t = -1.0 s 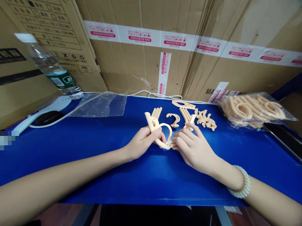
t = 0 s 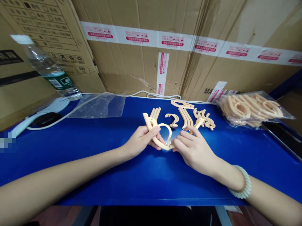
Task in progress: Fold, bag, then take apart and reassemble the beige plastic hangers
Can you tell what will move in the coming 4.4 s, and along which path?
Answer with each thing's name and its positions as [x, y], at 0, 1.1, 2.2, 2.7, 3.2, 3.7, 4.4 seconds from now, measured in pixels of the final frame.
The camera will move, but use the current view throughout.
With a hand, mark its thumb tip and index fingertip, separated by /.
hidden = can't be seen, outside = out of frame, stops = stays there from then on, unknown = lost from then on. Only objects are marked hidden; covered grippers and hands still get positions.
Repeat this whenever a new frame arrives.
beige hanger arm: [151, 133] [149, 130] [157, 131] [160, 132] [155, 128] [159, 137] [161, 141]
beige hanger arm: [190, 134] [193, 123] [194, 120] stops
beige hanger hook: [169, 129] [165, 127] [174, 130] [177, 152] [160, 155] [155, 153] [153, 159]
small beige hanger end piece: [154, 123] [151, 119] [162, 119] [174, 121] [188, 131] [186, 146] [184, 155]
left hand: [164, 127]/[160, 140] [159, 122]/[155, 134] [164, 131]/[165, 133] [164, 134]/[170, 133] [160, 128]/[163, 130] [163, 139]/[167, 134] [165, 142]/[156, 145]
right hand: [173, 144]/[177, 149] [199, 128]/[191, 128] [186, 136]/[174, 129] [182, 147]/[172, 131] [183, 130]/[186, 128] [177, 139]/[175, 142] [172, 143]/[176, 154]

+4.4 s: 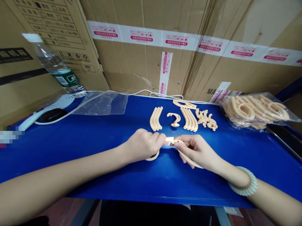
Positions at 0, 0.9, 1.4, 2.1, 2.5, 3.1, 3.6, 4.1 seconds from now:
beige hanger arm: [163, 139] [149, 138] [151, 143] [151, 137] [157, 138] [158, 130] [149, 134] [147, 133]
beige hanger hook: [154, 158] [156, 148] [165, 141] [165, 134] [173, 130] [188, 130] [186, 134] [187, 141]
small beige hanger end piece: [185, 154] [194, 138] [207, 117] hidden hidden hidden hidden hidden
left hand: [166, 140]/[157, 144] [163, 124]/[164, 132] [161, 122]/[159, 128] [158, 118]/[154, 124] [161, 122]/[158, 126] [171, 149]/[174, 143] [170, 149]/[166, 152] [169, 152]/[166, 157]
right hand: [174, 142]/[177, 153] [187, 124]/[183, 129] [209, 114]/[202, 115] [198, 121]/[188, 117] [174, 154]/[170, 146] [175, 151]/[176, 147] [172, 157]/[174, 152] [173, 159]/[174, 152]

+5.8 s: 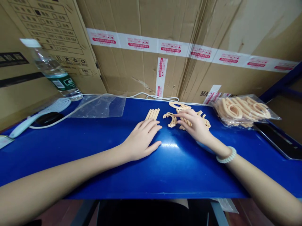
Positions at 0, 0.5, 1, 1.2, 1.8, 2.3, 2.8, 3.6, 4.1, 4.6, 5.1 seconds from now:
beige hanger hook: [173, 119] [173, 119] [173, 119] [173, 119] [175, 115] [172, 113] [171, 111] stops
beige hanger hook: [170, 116] [170, 116] [170, 116] [170, 116] [172, 116] [169, 115] [165, 112] stops
beige hanger arm: [178, 107] [178, 107] [178, 107] [178, 107] [178, 107] [178, 107] [177, 105] [180, 103] [184, 95] [166, 135] [161, 128]
beige hanger arm: [179, 104] [179, 104] [179, 104] [179, 104] [179, 104] [179, 104] [177, 102] [182, 102] [183, 103] [178, 148] [182, 139]
beige hanger hook: hidden hidden hidden hidden hidden hidden hidden hidden hidden [173, 141] [169, 132]
small beige hanger end piece: hidden hidden hidden hidden hidden hidden hidden hidden hidden [175, 129] [167, 122]
left hand: [161, 141]/[162, 129] [164, 150]/[163, 128] [161, 140]/[159, 122] [161, 139]/[159, 121] [161, 139]/[160, 123] [161, 140]/[160, 123] [161, 139]/[160, 123] [160, 141]/[169, 133] [161, 139]/[169, 127] [171, 142]/[170, 137] [167, 135]/[161, 136]
right hand: [179, 120]/[174, 116] [200, 130]/[191, 121] [204, 124]/[198, 120] [202, 123]/[195, 111] [173, 134]/[168, 124] [167, 123]/[165, 124] [174, 106]/[172, 104] [189, 103]/[187, 103] [193, 98]/[194, 96] [179, 124]/[177, 118] [192, 119]/[189, 119]

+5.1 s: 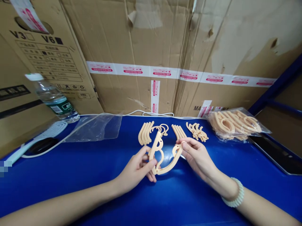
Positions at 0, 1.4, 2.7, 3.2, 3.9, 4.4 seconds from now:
beige hanger arm: [152, 153] [152, 174] [145, 189] [142, 174] [139, 171] [149, 164]
beige hanger arm: [172, 166] [155, 168] [147, 184] [143, 178] [146, 179] [158, 165]
beige hanger hook: [161, 155] hidden hidden hidden [144, 171] [155, 162]
small beige hanger end piece: [176, 151] [186, 146] [187, 179] [194, 141] [201, 131] hidden
small beige hanger end piece: [159, 144] hidden hidden [143, 169] [141, 163] [154, 153]
left hand: [159, 159]/[154, 159] [159, 167]/[158, 171] [161, 165]/[155, 176] [160, 157]/[155, 172] [157, 152]/[158, 160] [155, 148]/[156, 146]
right hand: [182, 142]/[180, 140] [172, 159]/[172, 155] [170, 166]/[169, 171] [187, 140]/[180, 140] [199, 131]/[199, 128] [165, 182]/[154, 178]

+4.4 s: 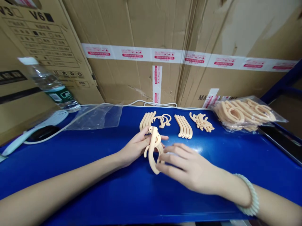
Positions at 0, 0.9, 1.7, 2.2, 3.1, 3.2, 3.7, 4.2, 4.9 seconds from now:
beige hanger arm: [151, 152] [154, 145] [149, 141] [149, 141] [150, 140] [150, 141] [150, 140] [153, 144] [149, 139]
beige hanger arm: [161, 153] [184, 144] [199, 129] [193, 126] [191, 125] [191, 126] [191, 122] stops
beige hanger hook: [158, 149] [165, 143] [158, 138] [159, 138] [159, 138] [159, 138] [160, 138] [162, 140] [167, 135]
small beige hanger end piece: [156, 140] [157, 134] [152, 127] [153, 127] [153, 127] [153, 127] [153, 128] [158, 130] [153, 127]
left hand: [158, 135]/[159, 134] [163, 144]/[162, 154] [156, 132]/[152, 144] [157, 132]/[153, 145] [158, 133]/[155, 145] [158, 133]/[155, 145] [158, 134]/[155, 146] [159, 136]/[160, 140] [155, 132]/[156, 134]
right hand: [169, 170]/[157, 166] [172, 154]/[173, 158] [188, 136]/[181, 135] [197, 133]/[191, 135] [174, 159]/[174, 137] [173, 159]/[175, 136] [176, 147]/[179, 129] [171, 166]/[157, 151] [172, 159]/[162, 151]

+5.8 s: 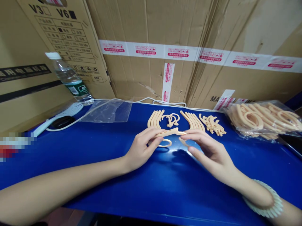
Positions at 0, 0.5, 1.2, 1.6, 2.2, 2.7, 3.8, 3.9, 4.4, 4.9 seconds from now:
beige hanger arm: [161, 135] [163, 139] [168, 149] [168, 150] [157, 142] [151, 143] [166, 145] [163, 139] [155, 142] [150, 135]
beige hanger hook: [168, 145] [162, 167] [159, 164] [160, 166] [158, 154] [167, 143] [189, 139] [188, 140] [188, 144] [189, 148]
small beige hanger end piece: [184, 141] [187, 157] [193, 168] [190, 165] [204, 138] [215, 124] hidden hidden hidden hidden
left hand: [162, 137]/[168, 133] [163, 141]/[171, 135] [169, 150]/[166, 147] [170, 152]/[161, 153] [164, 134]/[163, 144] [160, 129]/[161, 132] [169, 153]/[172, 138] [173, 166]/[176, 156] [173, 160]/[169, 160] [169, 156]/[166, 161]
right hand: [189, 147]/[181, 139] [182, 144]/[178, 141] [179, 151]/[182, 164] [178, 151]/[181, 162] [202, 123]/[200, 128] [217, 122]/[210, 123] [176, 162]/[178, 156] [175, 164]/[178, 159] [173, 168]/[175, 161] [178, 157]/[181, 153]

